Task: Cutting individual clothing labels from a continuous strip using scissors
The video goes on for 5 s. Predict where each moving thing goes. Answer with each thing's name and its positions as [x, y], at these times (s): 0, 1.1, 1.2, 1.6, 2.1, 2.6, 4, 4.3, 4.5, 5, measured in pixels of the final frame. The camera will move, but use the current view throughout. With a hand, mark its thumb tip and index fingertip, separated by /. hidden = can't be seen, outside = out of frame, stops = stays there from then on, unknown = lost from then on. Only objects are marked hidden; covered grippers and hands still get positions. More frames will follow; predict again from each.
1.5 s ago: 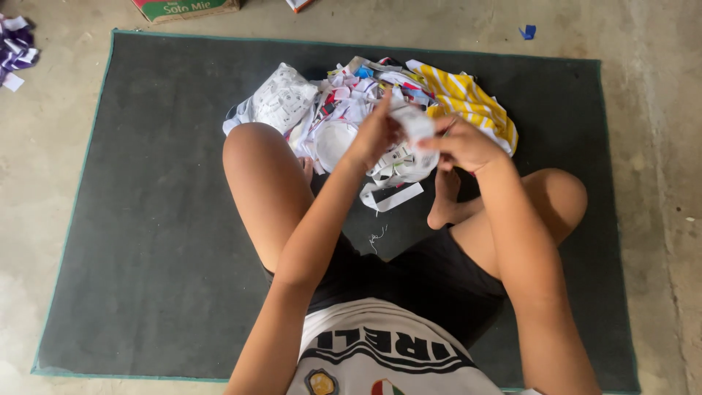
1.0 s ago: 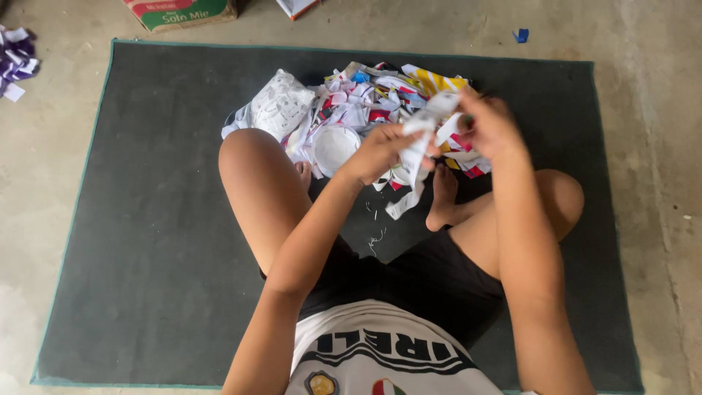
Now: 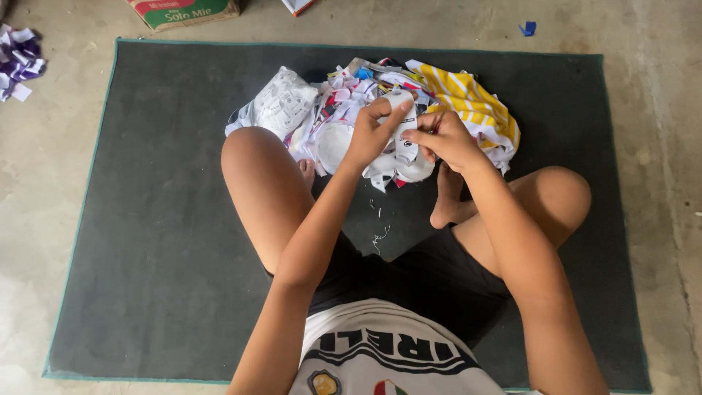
small scissors with red and green handles: [430, 133] [451, 129] [441, 130] [460, 110] [501, 95] [479, 93] [472, 107] [452, 111] [454, 110] [440, 119]
white printed label strip: [404, 132] [409, 140] [407, 146] [420, 142] [439, 131] [413, 131] [395, 130] [406, 131] [401, 131] [408, 131]
left hand: [409, 108]/[402, 128] [414, 118]/[408, 129] [410, 113]/[402, 126] [404, 111]/[408, 127] [436, 155]/[440, 161] [418, 108]/[429, 104] [403, 121]/[403, 104] [412, 127]/[396, 74] [406, 125]/[408, 89] [415, 132]/[417, 96]
right hand: [407, 134]/[410, 137] [424, 127]/[426, 132] [415, 134]/[418, 137] [426, 118]/[430, 118] [463, 91]/[469, 93] [462, 99]/[462, 99] [457, 119]/[462, 115] [446, 118]/[462, 122] [445, 117]/[460, 117] [440, 123]/[452, 123]

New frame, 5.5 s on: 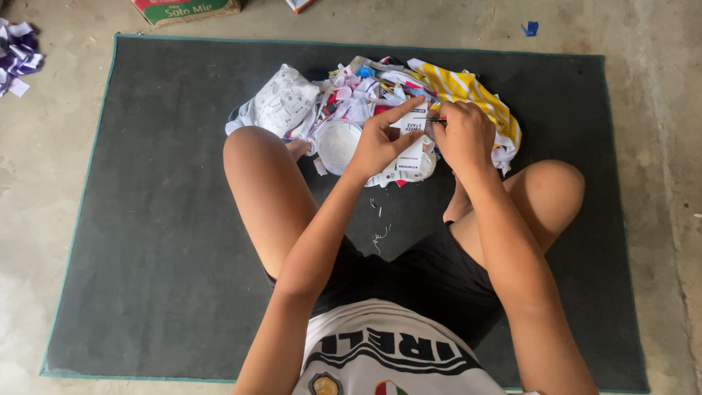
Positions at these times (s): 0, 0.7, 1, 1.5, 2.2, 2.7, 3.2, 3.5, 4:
small scissors with red and green handles: [434, 120] [434, 121] [434, 120] [434, 121] [432, 122] [431, 122] [471, 102] [527, 86] [551, 89]
white printed label strip: [412, 132] [413, 133] [413, 134] [414, 134] [415, 135] [415, 132] [418, 112] [462, 111] [484, 104]
single white clothing label: hidden hidden hidden hidden hidden hidden [418, 162] [418, 184] hidden
left hand: [419, 132]/[422, 97] [419, 133]/[423, 97] [420, 134]/[423, 97] [420, 134]/[423, 97] [423, 136]/[426, 100] [421, 136]/[425, 98] [427, 148]/[433, 114] [436, 172]/[452, 150] [382, 144]/[368, 125]
right hand: [436, 123]/[444, 119] [436, 122]/[442, 119] [436, 122]/[441, 118] [437, 120]/[442, 118] [437, 126]/[441, 122] [436, 125]/[441, 120] [445, 101]/[429, 97] [505, 75]/[495, 69] [524, 69]/[514, 71]

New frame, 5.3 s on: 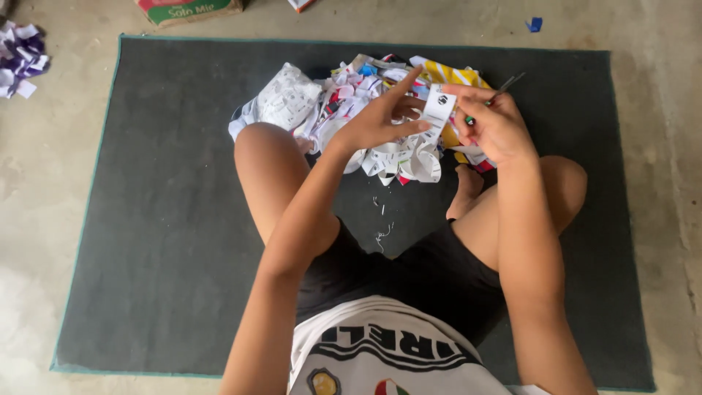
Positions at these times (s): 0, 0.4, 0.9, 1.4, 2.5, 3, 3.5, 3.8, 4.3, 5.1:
small scissors with red and green handles: [491, 100] [479, 98] [470, 102] [450, 112] [441, 116] stops
white printed label strip: [435, 118] [428, 113] [412, 138] [416, 127] [419, 130] [420, 130] [419, 130] [420, 130] [420, 130] [424, 110]
left hand: [427, 125]/[422, 64] [422, 136]/[416, 87] [419, 124]/[423, 92] [421, 131]/[420, 84] [425, 138]/[428, 94] stops
right hand: [461, 100]/[444, 90] [450, 97]/[442, 84] [445, 105]/[446, 105] [448, 114]/[459, 119] [443, 119]/[448, 119] [443, 120]/[446, 117] stops

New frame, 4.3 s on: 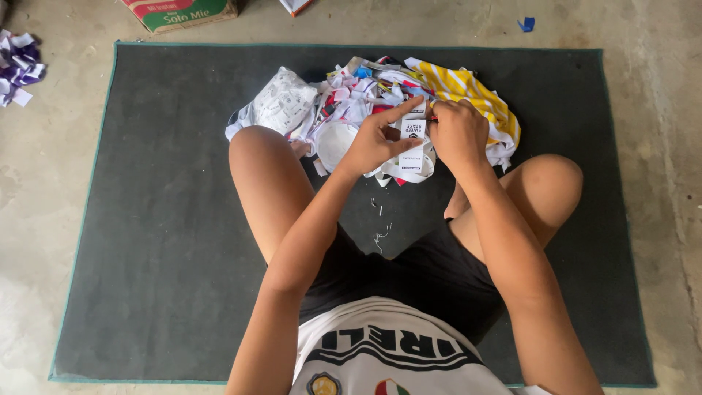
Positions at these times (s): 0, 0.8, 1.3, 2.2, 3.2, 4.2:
small scissors with red and green handles: [431, 120] [430, 120] [459, 99] [558, 77] [500, 92] [491, 85]
white printed label strip: [412, 132] [415, 112] [412, 103] [471, 106] [445, 121] [437, 141]
left hand: [417, 142]/[421, 99] [419, 144]/[422, 99] [410, 139]/[412, 98] [401, 159]/[406, 129] [406, 115]/[406, 102] [431, 165]/[447, 136]
right hand: [435, 120]/[437, 121] [433, 118]/[434, 120] [432, 101]/[419, 92] [532, 59]/[520, 61] [468, 88]/[458, 89] [463, 79]/[460, 70]

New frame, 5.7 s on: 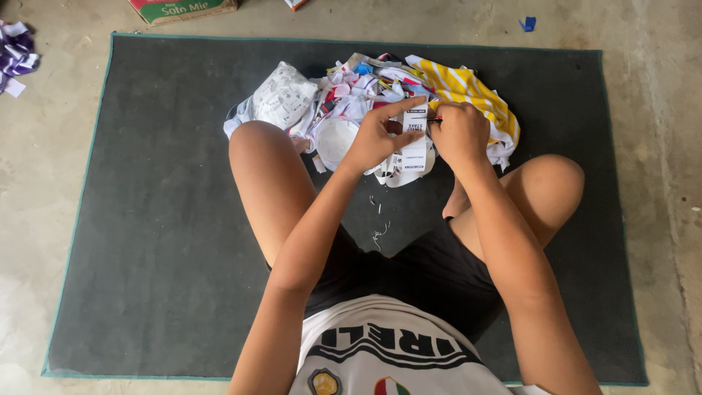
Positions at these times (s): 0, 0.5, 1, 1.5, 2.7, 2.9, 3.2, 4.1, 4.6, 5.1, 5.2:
small scissors with red and green handles: [434, 120] [435, 120] [434, 120] [432, 121] [460, 107] [471, 102] [519, 86] [568, 83] [572, 84] [555, 88] [551, 89]
white printed label strip: [415, 132] [415, 132] [415, 132] [419, 116] [420, 112] [424, 114] [446, 106] [479, 113] [471, 104] [465, 112] [463, 115]
single white clothing label: hidden hidden hidden [415, 150] [415, 149] [417, 159] [416, 174] [390, 202] [351, 173] hidden hidden
left hand: [421, 133]/[424, 98] [421, 135]/[425, 99] [421, 135]/[425, 100] [424, 139]/[427, 102] [421, 140]/[424, 103] [427, 151]/[435, 116] [429, 167]/[445, 139] [407, 197]/[427, 182] [360, 161]/[362, 150] [350, 136]/[349, 134] [343, 138]/[347, 132]
right hand: [439, 122]/[441, 127] [438, 120]/[440, 126] [437, 117]/[438, 124] [437, 123]/[435, 118] [436, 97]/[419, 95] [446, 92]/[427, 89] [500, 70]/[474, 67] [562, 56]/[537, 48] [552, 61]/[533, 54] [530, 69]/[511, 66] [527, 70]/[509, 67]

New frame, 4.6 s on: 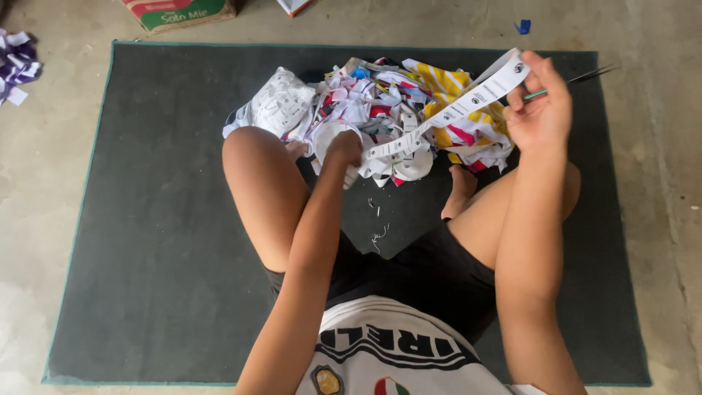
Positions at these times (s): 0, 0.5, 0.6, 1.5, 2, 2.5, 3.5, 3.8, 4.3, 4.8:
small scissors with red and green handles: [565, 83] [548, 88] [545, 89] [515, 95] [511, 94] [484, 92] [457, 135] [445, 125] [445, 132] [438, 131]
white printed label strip: [466, 105] [461, 113] [459, 116] [448, 123] [446, 120] [430, 127] [406, 146] [404, 140] stops
left hand: [358, 164]/[360, 153] [349, 139]/[347, 137] [342, 141]/[346, 135] [429, 151]/[428, 143] [429, 159]/[432, 145] [429, 138]/[438, 131] [405, 132]/[410, 117] [405, 121]/[408, 101] stops
right hand: [545, 62]/[526, 55] [523, 70]/[505, 67] [520, 70]/[502, 68] [490, 80]/[477, 65] [486, 78]/[473, 68] [457, 79]/[448, 73] [444, 107]/[443, 90] [420, 127]/[417, 120] [418, 132]/[418, 135] [413, 135]/[415, 139]

